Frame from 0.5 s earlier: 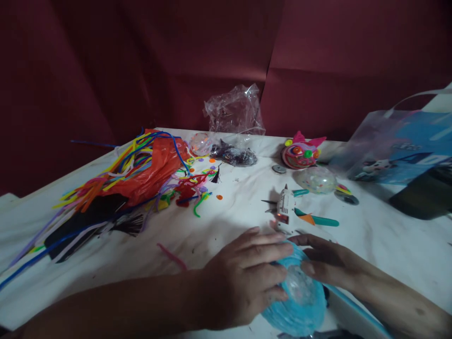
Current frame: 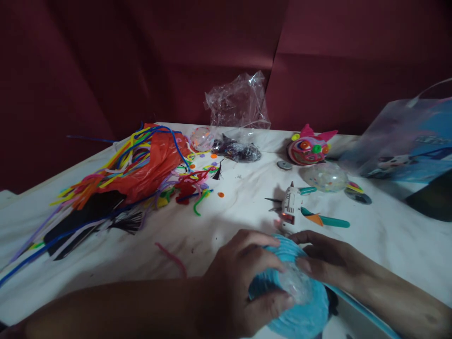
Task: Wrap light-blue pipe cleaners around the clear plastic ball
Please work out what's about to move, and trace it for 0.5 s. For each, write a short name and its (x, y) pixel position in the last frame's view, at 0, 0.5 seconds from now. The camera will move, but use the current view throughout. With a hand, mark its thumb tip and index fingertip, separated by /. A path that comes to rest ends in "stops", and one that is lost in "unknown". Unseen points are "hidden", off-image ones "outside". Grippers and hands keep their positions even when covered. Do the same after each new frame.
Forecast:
light-blue pipe cleaner: (362, 310) (349, 308)
left hand: (291, 307)/(288, 274) (288, 282)/(288, 254)
right hand: (295, 253)/(286, 244) (296, 257)/(292, 258)

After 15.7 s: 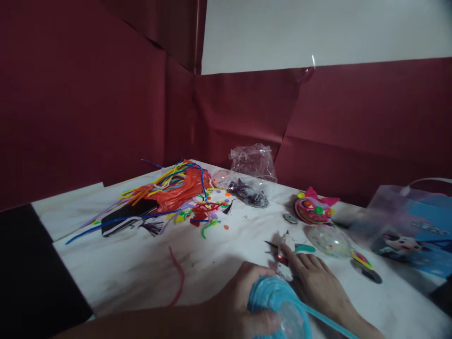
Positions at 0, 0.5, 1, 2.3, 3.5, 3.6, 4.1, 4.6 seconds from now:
clear ball wrapped in light-blue pipe cleaners: (280, 311) (268, 295) (273, 316) stops
light-blue pipe cleaner: (331, 324) (318, 304) hidden hidden hidden hidden hidden hidden
left hand: (280, 334)/(274, 277) (264, 310)/(264, 264) (281, 334)/(276, 280) (267, 307)/(275, 277) (269, 306)/(278, 287) (269, 304)/(277, 284) (266, 302)/(275, 289) (262, 295)/(273, 280)

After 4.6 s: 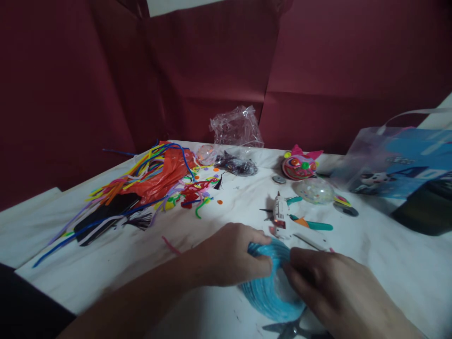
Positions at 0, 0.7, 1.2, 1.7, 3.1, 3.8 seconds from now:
left hand: (264, 264)/(272, 245) (277, 271)/(273, 247) (267, 265)/(270, 243) (266, 265)/(267, 244) (271, 271)/(274, 243) (270, 266)/(273, 239)
right hand: (285, 255)/(304, 275) (299, 264)/(304, 288) (293, 263)/(299, 284) (288, 264)/(308, 286) (282, 265)/(306, 276) (282, 263)/(306, 274)

